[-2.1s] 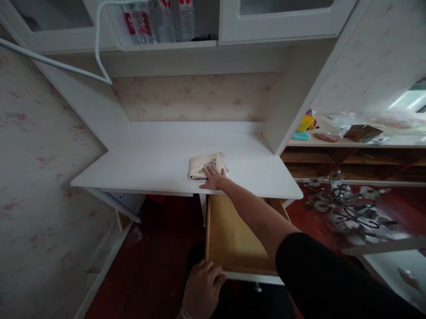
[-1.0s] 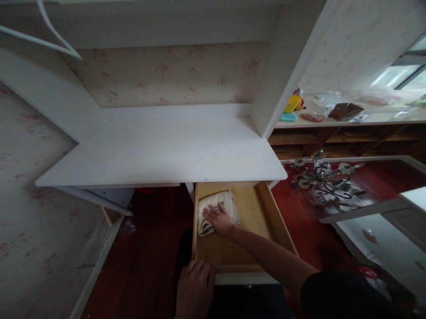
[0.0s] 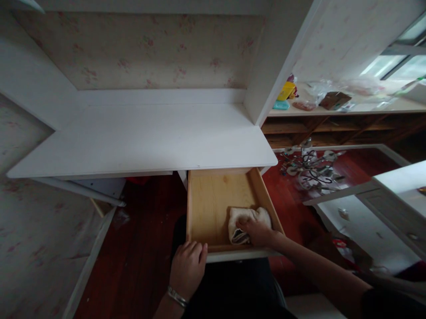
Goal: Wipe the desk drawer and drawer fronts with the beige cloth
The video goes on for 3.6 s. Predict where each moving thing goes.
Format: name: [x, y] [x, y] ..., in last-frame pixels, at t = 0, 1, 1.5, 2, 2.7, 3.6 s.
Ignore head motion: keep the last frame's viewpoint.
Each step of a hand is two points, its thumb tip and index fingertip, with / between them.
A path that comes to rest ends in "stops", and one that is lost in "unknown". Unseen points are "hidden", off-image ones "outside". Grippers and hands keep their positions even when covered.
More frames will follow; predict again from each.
beige printed cloth: [248, 223] [213, 190] [213, 204] [214, 221] [233, 184] [204, 209]
left hand: [205, 247]/[203, 258] [202, 245]/[201, 252] [202, 244]/[201, 253] [202, 245]/[201, 251] stops
right hand: [250, 236]/[236, 225] [212, 197]/[204, 196] unknown

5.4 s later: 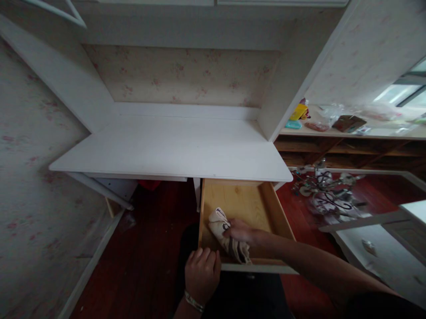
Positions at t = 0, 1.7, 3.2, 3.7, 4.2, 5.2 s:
beige printed cloth: [227, 236] [261, 244] hidden [218, 235] [208, 215] [202, 245]
left hand: [216, 253]/[215, 263] [216, 258]/[215, 268] [216, 259]/[215, 269] [213, 265]/[217, 268] [211, 274]/[217, 264] [196, 281]/[202, 267]
right hand: [227, 236]/[223, 234] [263, 246]/[256, 248] unknown

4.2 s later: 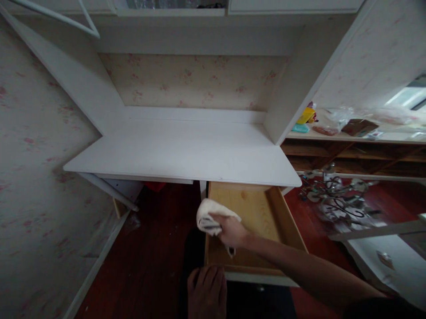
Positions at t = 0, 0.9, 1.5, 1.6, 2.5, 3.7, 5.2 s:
beige printed cloth: [216, 219] [210, 249] [295, 265] [291, 252] [278, 199] [278, 199] [327, 282]
white-fronted wooden desk drawer: [250, 230] [252, 231] [242, 231] [242, 231] [245, 232] [245, 231] [244, 212]
left hand: [220, 279]/[225, 269] [204, 285]/[211, 272] [227, 266]/[229, 252] [227, 267]/[230, 258] [226, 267]/[228, 262] [227, 278]/[216, 248] [215, 232]/[217, 215]
right hand: [217, 231]/[206, 216] [221, 262]/[205, 256] [314, 282]/[301, 279] unknown

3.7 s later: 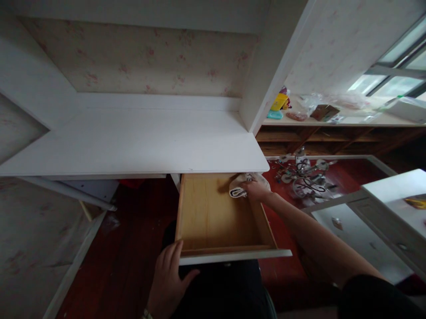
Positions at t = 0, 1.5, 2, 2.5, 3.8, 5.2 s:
beige printed cloth: [246, 185] [285, 253] [243, 197] [231, 185] [230, 186] [241, 181]
white-fronted wooden desk drawer: [222, 217] [220, 201] [210, 181] stops
left hand: [193, 267]/[181, 242] [181, 225]/[182, 209] [188, 175]/[188, 163] [174, 159]/[170, 155] stops
right hand: [247, 192]/[241, 190] [296, 253]/[293, 254] [244, 195]/[243, 191] [233, 176]/[233, 173] [232, 181]/[237, 180] unknown

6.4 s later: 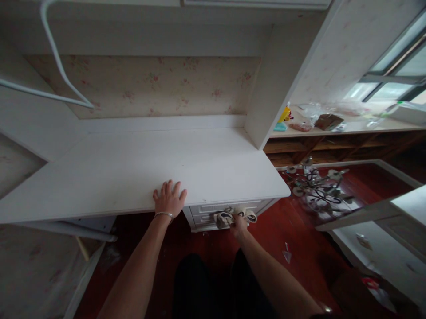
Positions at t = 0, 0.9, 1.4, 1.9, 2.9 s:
beige printed cloth: [233, 218] [195, 219] [241, 217] [264, 211] hidden
right hand: [236, 209]/[242, 209] [194, 216]/[196, 208] [241, 209]/[245, 209] [261, 209]/[267, 202] unknown

